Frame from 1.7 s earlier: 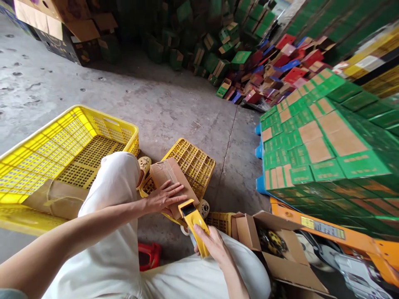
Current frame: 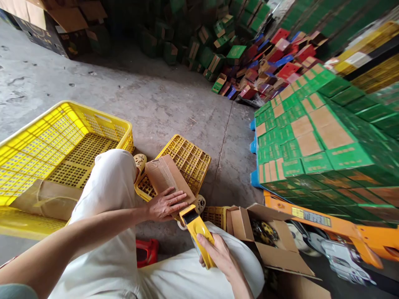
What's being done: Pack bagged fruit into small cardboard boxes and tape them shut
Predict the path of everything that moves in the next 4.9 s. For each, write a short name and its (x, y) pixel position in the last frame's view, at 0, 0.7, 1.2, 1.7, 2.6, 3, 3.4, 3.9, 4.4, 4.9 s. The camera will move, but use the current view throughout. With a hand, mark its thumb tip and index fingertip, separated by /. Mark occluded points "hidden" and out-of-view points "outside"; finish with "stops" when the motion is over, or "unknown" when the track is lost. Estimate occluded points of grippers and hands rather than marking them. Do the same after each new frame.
small brown cardboard box: (170, 184) (170, 185) (171, 187) (171, 186) (175, 187) (169, 179) (165, 173) (165, 166) stops
yellow tape dispenser: (198, 234) (197, 233) (194, 230) (195, 231) (198, 207) (194, 187) (191, 180) (194, 183) (194, 184) (197, 186)
left hand: (175, 218)/(188, 204) (175, 221)/(189, 204) (173, 175)/(173, 159) (161, 159)/(155, 162) (178, 166)/(185, 156) (179, 184)/(193, 151) (175, 179)/(190, 151) (170, 170)/(182, 145) (171, 187)/(189, 157) (171, 186)/(188, 156)
right hand: (198, 233)/(199, 243) (194, 227)/(198, 236) (193, 228)/(196, 234) (192, 231)/(197, 236) (200, 203)/(199, 216) (194, 177)/(194, 194) (189, 168)/(191, 184) (192, 175)/(195, 189) (192, 174)/(196, 190) (197, 180)/(199, 193)

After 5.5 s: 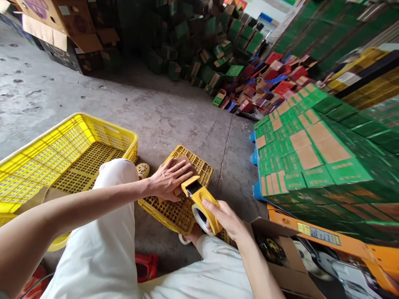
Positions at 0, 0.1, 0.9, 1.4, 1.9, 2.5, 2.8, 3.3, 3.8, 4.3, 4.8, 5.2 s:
small brown cardboard box: (175, 179) (174, 178) (179, 179) (182, 210) (181, 205) (184, 213) (185, 215) stops
yellow tape dispenser: (203, 204) (201, 203) (200, 211) (194, 197) (185, 189) (187, 196) (188, 198) (191, 205) (191, 206) (194, 215) (194, 215) (197, 223)
left hand: (179, 199)/(194, 172) (178, 197)/(195, 174) (179, 194)/(196, 175) (178, 188)/(183, 171) (173, 188)/(181, 174) (173, 192)/(182, 181) (175, 194)/(183, 184) (176, 196)/(183, 181) (177, 201)/(184, 184) (178, 209)/(186, 188) (175, 217)/(187, 192) (177, 212)/(187, 192)
right hand: (201, 198)/(203, 210) (201, 199)/(202, 211) (203, 210)/(201, 219) (190, 189)/(192, 200) (181, 181)/(181, 191) (184, 189)/(184, 199) (185, 190)/(186, 201) (188, 198)/(190, 210) (187, 199)/(190, 211) (191, 208)/(193, 220) (192, 209)/(193, 221) (195, 217)/(197, 230)

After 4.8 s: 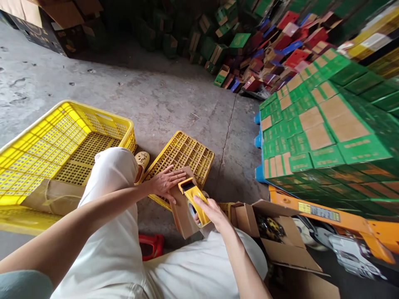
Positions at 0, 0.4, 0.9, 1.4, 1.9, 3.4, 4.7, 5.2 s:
small brown cardboard box: (186, 203) (187, 203) (185, 203) (185, 202) (189, 195) (188, 193) (183, 182) (184, 181)
yellow tape dispenser: (196, 201) (199, 209) (196, 205) (194, 198) (203, 198) (209, 207) (204, 201) (207, 200)
left hand: (177, 204)/(188, 179) (178, 199)/(188, 179) (174, 177)/(181, 172) (171, 190)/(186, 177) (176, 172)/(182, 161) (184, 202)/(197, 187) (179, 192)/(190, 174) (184, 201)/(196, 180)
right hand: (193, 196)/(195, 207) (196, 204)/(199, 216) (192, 198)/(195, 208) (190, 191)/(191, 202) (196, 193)/(201, 203) (205, 202)/(208, 211) (201, 196)/(203, 205) (203, 195)/(206, 205)

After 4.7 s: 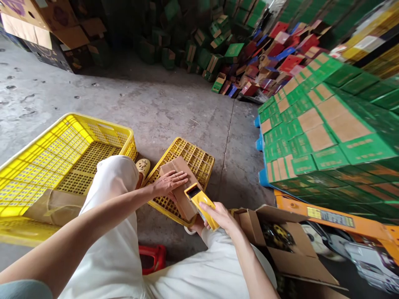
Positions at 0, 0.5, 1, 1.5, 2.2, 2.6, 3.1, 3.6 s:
small brown cardboard box: (181, 188) (183, 187) (183, 187) (184, 187) (184, 187) (187, 187) (184, 186) (171, 179)
yellow tape dispenser: (203, 206) (205, 206) (207, 215) (210, 220) (213, 226) (213, 229) (201, 217) hidden
left hand: (177, 198)/(188, 179) (183, 208)/(195, 185) (182, 205)/(194, 185) (187, 213)/(200, 194) (186, 214)/(199, 195) (181, 172)/(175, 158) (169, 167)/(165, 164) (180, 181)/(186, 175)
right hand: (199, 201)/(202, 210) (202, 200)/(205, 210) (207, 212)/(209, 222) unknown

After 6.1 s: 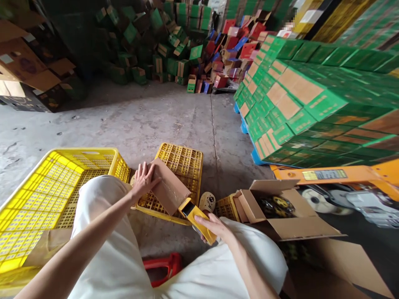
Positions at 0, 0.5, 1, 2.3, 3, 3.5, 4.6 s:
small brown cardboard box: (168, 187) (165, 186) (177, 195) (168, 193) (167, 189) (167, 181) (165, 178)
yellow tape dispenser: (198, 221) (194, 218) (203, 202) (195, 205) (194, 207) (189, 208) (187, 208)
left hand: (160, 178)/(154, 165) (156, 166)/(148, 170) (163, 171)/(169, 173) (175, 179)/(191, 173) (174, 181)/(192, 177) (163, 173)/(176, 165) (168, 178)/(181, 169)
right hand: (194, 215)/(200, 219) (193, 216)/(196, 218) (200, 192)/(205, 209) (191, 191)/(194, 207) (191, 193)/(196, 210) (184, 194)/(191, 208) (185, 200)/(190, 213)

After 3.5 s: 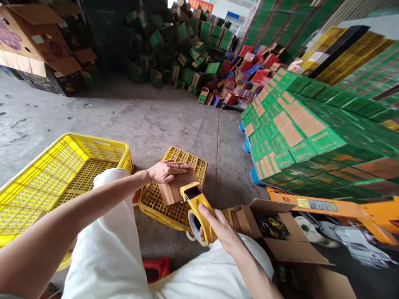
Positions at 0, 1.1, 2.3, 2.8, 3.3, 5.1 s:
yellow tape dispenser: (199, 213) (199, 214) (198, 217) (195, 220) (191, 204) (168, 181)
left hand: (176, 176)/(188, 171) (181, 182)/(194, 176) (194, 184)/(195, 165) (195, 190)/(195, 165) (192, 178)/(189, 157) unknown
right hand: (198, 200)/(201, 214) (199, 206)/(199, 219) (198, 216)/(198, 221) (197, 217)/(194, 222) (191, 202)/(187, 205) (164, 176)/(168, 184)

